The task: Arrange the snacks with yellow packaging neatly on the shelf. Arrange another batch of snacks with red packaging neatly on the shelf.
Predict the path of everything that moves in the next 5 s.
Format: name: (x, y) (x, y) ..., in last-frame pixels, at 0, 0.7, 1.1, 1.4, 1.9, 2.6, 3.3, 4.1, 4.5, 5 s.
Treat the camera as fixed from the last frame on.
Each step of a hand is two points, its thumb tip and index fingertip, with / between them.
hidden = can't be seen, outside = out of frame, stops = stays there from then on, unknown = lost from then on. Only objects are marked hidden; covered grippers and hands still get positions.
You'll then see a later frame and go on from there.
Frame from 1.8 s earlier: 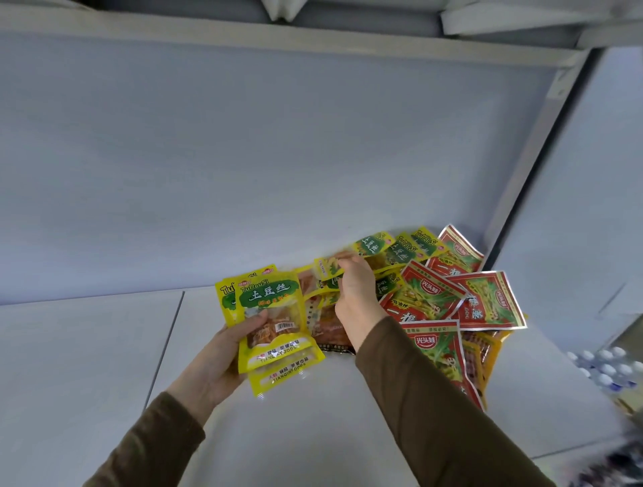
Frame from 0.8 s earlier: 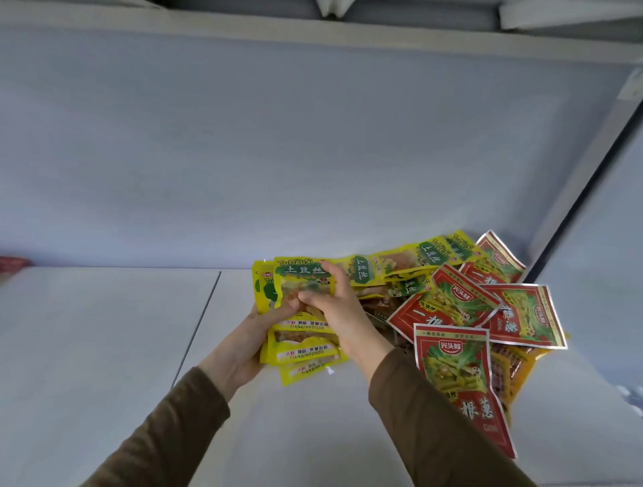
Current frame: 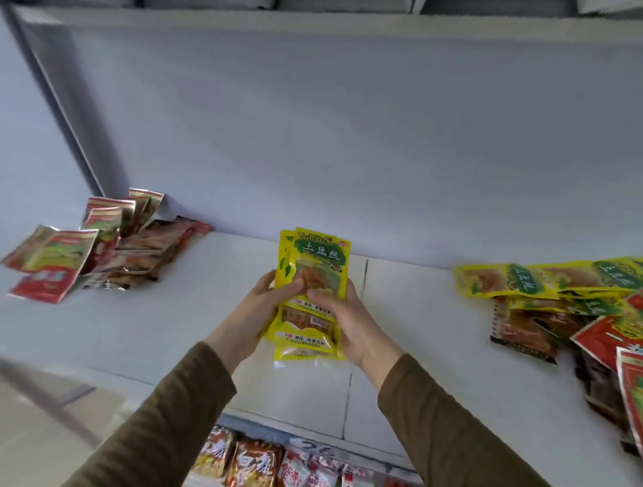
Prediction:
stack of yellow snack packets: (309, 294) (189, 237) (179, 242) (172, 242) (160, 244) (187, 250) hidden hidden hidden hidden
stack of red snack packets: (633, 392) (633, 392) (633, 392) (633, 392) (633, 392) (633, 392) (633, 392) outside outside outside
left hand: (305, 285)/(298, 276) (193, 244)/(194, 224) (190, 250)/(187, 236) (190, 246)/(187, 228) (197, 242)/(196, 216) (363, 299)/(363, 257) (524, 344)/(520, 295) outside/(611, 311) outside/(611, 300) outside
right hand: (303, 298)/(317, 279) (204, 238)/(223, 231) (202, 242)/(228, 228) (198, 237)/(226, 233) (201, 239)/(221, 231) (372, 306)/(388, 274) (546, 342)/(562, 309) outside outside outside

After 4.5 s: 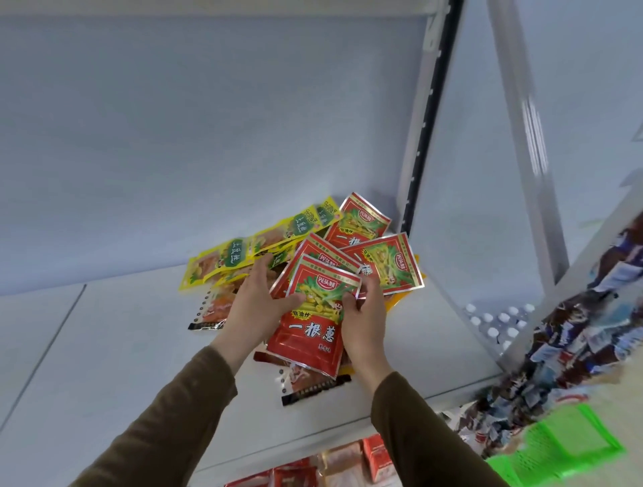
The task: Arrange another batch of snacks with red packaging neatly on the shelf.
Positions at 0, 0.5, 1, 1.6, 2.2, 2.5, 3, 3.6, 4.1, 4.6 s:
stack of red snack packets: (314, 313) (316, 310) (297, 306) (295, 304) (296, 303) (286, 305) (284, 306) (281, 308) (274, 299) (246, 300)
red snack packet: (387, 264) (387, 264) (377, 262) (387, 231) (294, 288) (285, 293) (282, 294) (281, 295) hidden hidden
red snack packet: (358, 222) (358, 222) (358, 222) (358, 222) (358, 222) (352, 233) (373, 227) (379, 231) (270, 286) (234, 287)
left hand: (306, 293)/(271, 253) (330, 325)/(308, 280) (307, 311)/(294, 283) (300, 304)/(287, 284) (304, 301)/(283, 280) (292, 306)/(271, 286) (287, 305)/(269, 289) (287, 305)/(270, 290) (279, 290)/(274, 280) (246, 305)/(246, 295)
right hand: (345, 286)/(351, 277) (342, 285)/(344, 278) (372, 274)/(391, 278) (397, 235)/(391, 233) (326, 269)/(330, 267) (358, 237)/(388, 235) (377, 234)/(395, 227) (398, 237)/(411, 220) (293, 278)/(291, 259) (343, 249)/(373, 247)

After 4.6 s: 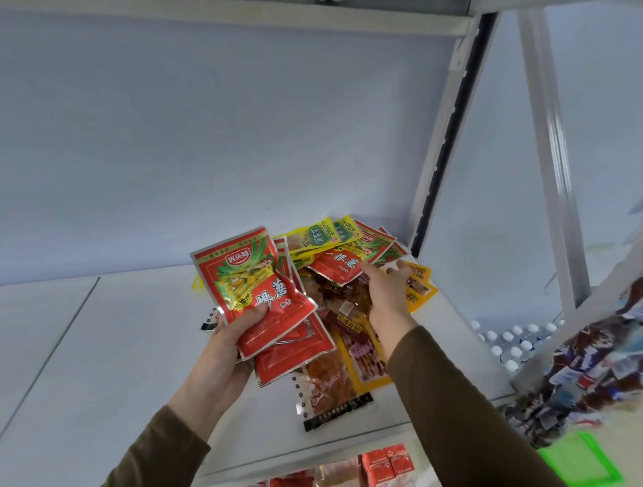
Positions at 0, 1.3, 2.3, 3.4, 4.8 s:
stack of red snack packets: (263, 303) (273, 297) outside outside outside
left hand: (265, 309)/(262, 298) (232, 283)/(265, 292) outside outside outside
right hand: (359, 259)/(388, 258) (293, 248)/(288, 244) outside outside outside

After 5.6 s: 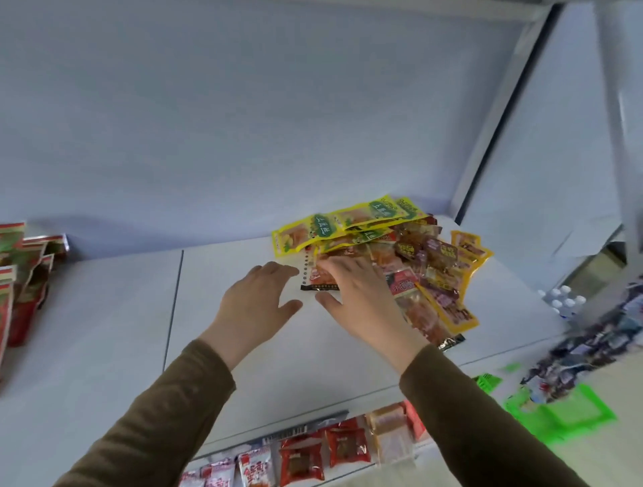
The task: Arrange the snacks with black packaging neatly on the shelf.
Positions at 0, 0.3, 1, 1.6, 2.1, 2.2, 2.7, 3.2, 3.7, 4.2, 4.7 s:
stack of black-edged snack packets: (427, 319) (426, 317) (424, 313) (403, 313) (385, 292) (386, 290) (346, 286) (334, 295) (379, 284) (344, 309) (310, 304)
left hand: (300, 294)/(298, 263) (341, 299)/(337, 267) (424, 319)/(382, 271) (387, 314)/(374, 286) (368, 289)/(372, 278) (370, 284)/(370, 273) (322, 277)/(331, 270) (302, 291)/(320, 281) (352, 264)/(369, 266) (343, 313)/(329, 293) (311, 314)/(298, 293)
right hand: (317, 290)/(320, 261) (366, 287)/(367, 261) (455, 289)/(454, 268) (436, 300)/(431, 272) (428, 302)/(414, 294) (431, 297)/(416, 290) (380, 281)/(376, 245) (376, 249)/(361, 240) (378, 298)/(358, 276) (395, 263)/(389, 265) (352, 249)/(348, 251)

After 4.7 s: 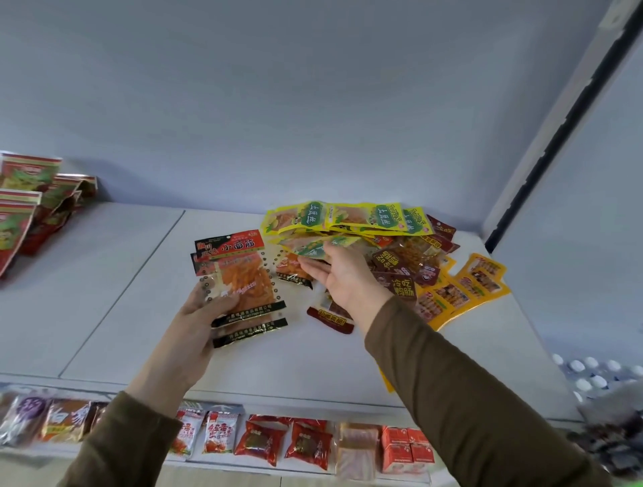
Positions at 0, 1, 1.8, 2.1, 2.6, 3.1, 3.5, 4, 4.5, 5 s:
stack of black-edged snack packets: (239, 286) (248, 291) (273, 285) (262, 288) (218, 284) (231, 287) (234, 288) (257, 290) (262, 290) (279, 288)
yellow snack packet: (327, 246) (362, 214) stops
left hand: (239, 296)/(237, 272) (248, 297)/(248, 276) (232, 255)/(280, 267) (260, 295)/(264, 282) (221, 294)/(219, 273) (233, 290)/(232, 274) (231, 288)/(235, 277) (256, 288)/(264, 282) (261, 288)/(265, 276) (260, 272)/(281, 278)
right hand: (319, 244)/(324, 245) (312, 283)/(321, 233) (283, 305)/(266, 287) (297, 269)/(282, 258) (275, 280)/(284, 241) (287, 282)/(285, 253) (310, 235)/(297, 223) (264, 313)/(270, 290) (344, 243)/(342, 231) (332, 234)/(319, 214)

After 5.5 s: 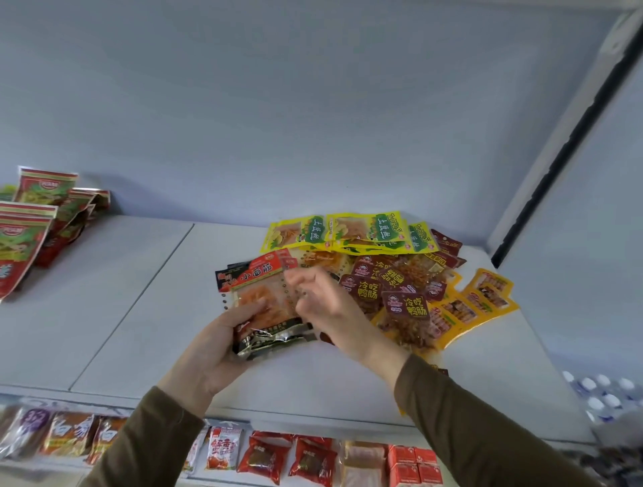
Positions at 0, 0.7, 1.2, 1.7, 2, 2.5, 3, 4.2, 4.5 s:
stack of black-edged snack packets: (266, 303) (233, 306) (258, 296) (255, 290) (207, 281) (120, 245) (107, 223) (88, 239) (88, 239)
left hand: (267, 305)/(278, 301) (238, 307)/(246, 302) (228, 267)/(276, 287) (261, 298)/(263, 295) (202, 271)/(206, 270) (99, 250)/(95, 240) (91, 231)/(70, 209) (106, 261)/(105, 218) (169, 279)/(178, 240)
right hand: (290, 302)/(285, 285) (318, 237)/(312, 244) (287, 318)/(270, 310) (265, 278)/(285, 268) (206, 270)/(227, 267) (106, 239)/(144, 231) (102, 224)/(124, 214) (113, 255)/(145, 225) (176, 280)/(200, 250)

